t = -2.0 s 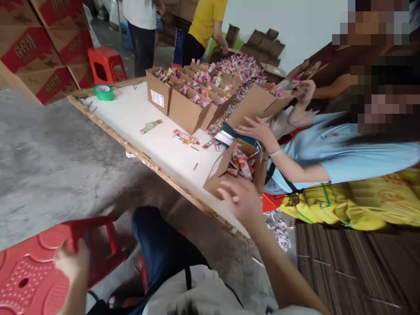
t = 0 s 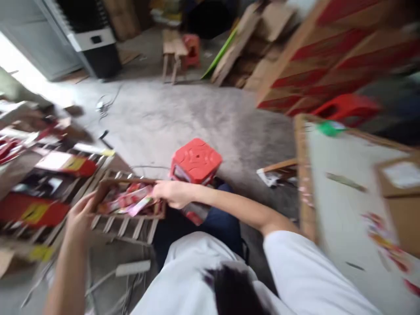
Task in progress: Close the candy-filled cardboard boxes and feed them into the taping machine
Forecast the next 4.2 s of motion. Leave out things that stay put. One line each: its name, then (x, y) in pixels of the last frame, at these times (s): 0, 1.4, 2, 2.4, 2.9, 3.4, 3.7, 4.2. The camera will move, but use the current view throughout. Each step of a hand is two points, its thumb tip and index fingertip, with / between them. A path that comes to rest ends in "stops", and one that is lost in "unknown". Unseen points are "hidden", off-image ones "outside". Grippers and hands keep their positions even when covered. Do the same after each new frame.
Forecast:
small cardboard box of candy: (128, 199) (132, 203) (122, 196) (90, 194) (53, 186) hidden hidden hidden
left hand: (115, 184)/(119, 187) (123, 202)/(121, 190) (157, 215)/(141, 194) (120, 201)/(109, 186) (150, 202)/(153, 192) (175, 203)/(176, 202) (175, 199)/(176, 200) (174, 212)/(174, 216)
right hand: (163, 204)/(153, 206) (139, 209)/(134, 181) (140, 214)/(134, 194) (187, 193)/(187, 185) (208, 210)/(204, 206) (226, 204)/(225, 207) (221, 226)/(222, 230) (223, 221)/(222, 226)

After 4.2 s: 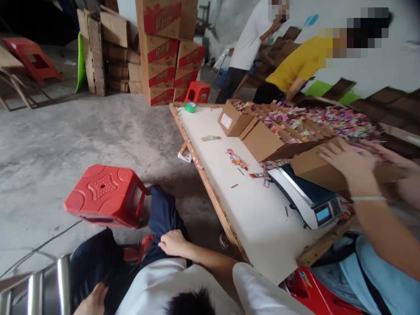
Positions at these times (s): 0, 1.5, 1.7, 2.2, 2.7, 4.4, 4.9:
small cardboard box of candy: (328, 166) (328, 166) (328, 166) (328, 166) (328, 166) (218, 169) (199, 173)
left hand: (103, 283)/(110, 286) (115, 273)/(114, 283) (116, 270)/(116, 279) (118, 264)/(117, 273) (115, 252)/(112, 250) unknown
right hand: (159, 239)/(164, 242) (161, 238)/(166, 243) (161, 237)/(167, 241) (162, 235)/(166, 241) (228, 198)/(227, 192) (219, 159)/(222, 165) (197, 181)/(205, 190)

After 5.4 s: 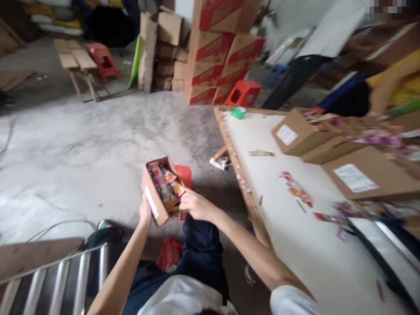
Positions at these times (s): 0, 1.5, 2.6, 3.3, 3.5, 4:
small cardboard box of candy: (163, 189) (165, 205) (163, 196) outside outside outside
right hand: (181, 210)/(185, 218) (152, 208)/(151, 197) (166, 215)/(173, 190) outside (114, 293)/(98, 273) (156, 250)/(151, 242)

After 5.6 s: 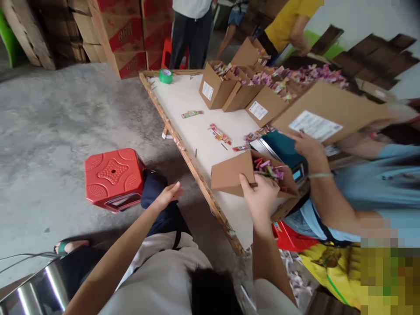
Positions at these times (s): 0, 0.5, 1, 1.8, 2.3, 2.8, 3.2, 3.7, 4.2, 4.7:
small cardboard box of candy: (253, 179) (132, 197) (93, 193) (105, 191) (107, 190) (113, 187) (105, 191) (104, 204) outside outside
right hand: (241, 174)/(247, 185) (136, 235)/(151, 230) (111, 210)/(112, 202) (97, 201)/(106, 199) (94, 197)/(97, 178) (105, 187)/(103, 181) (101, 213)/(111, 183) (110, 214)/(105, 185) outside (95, 246)/(94, 236)

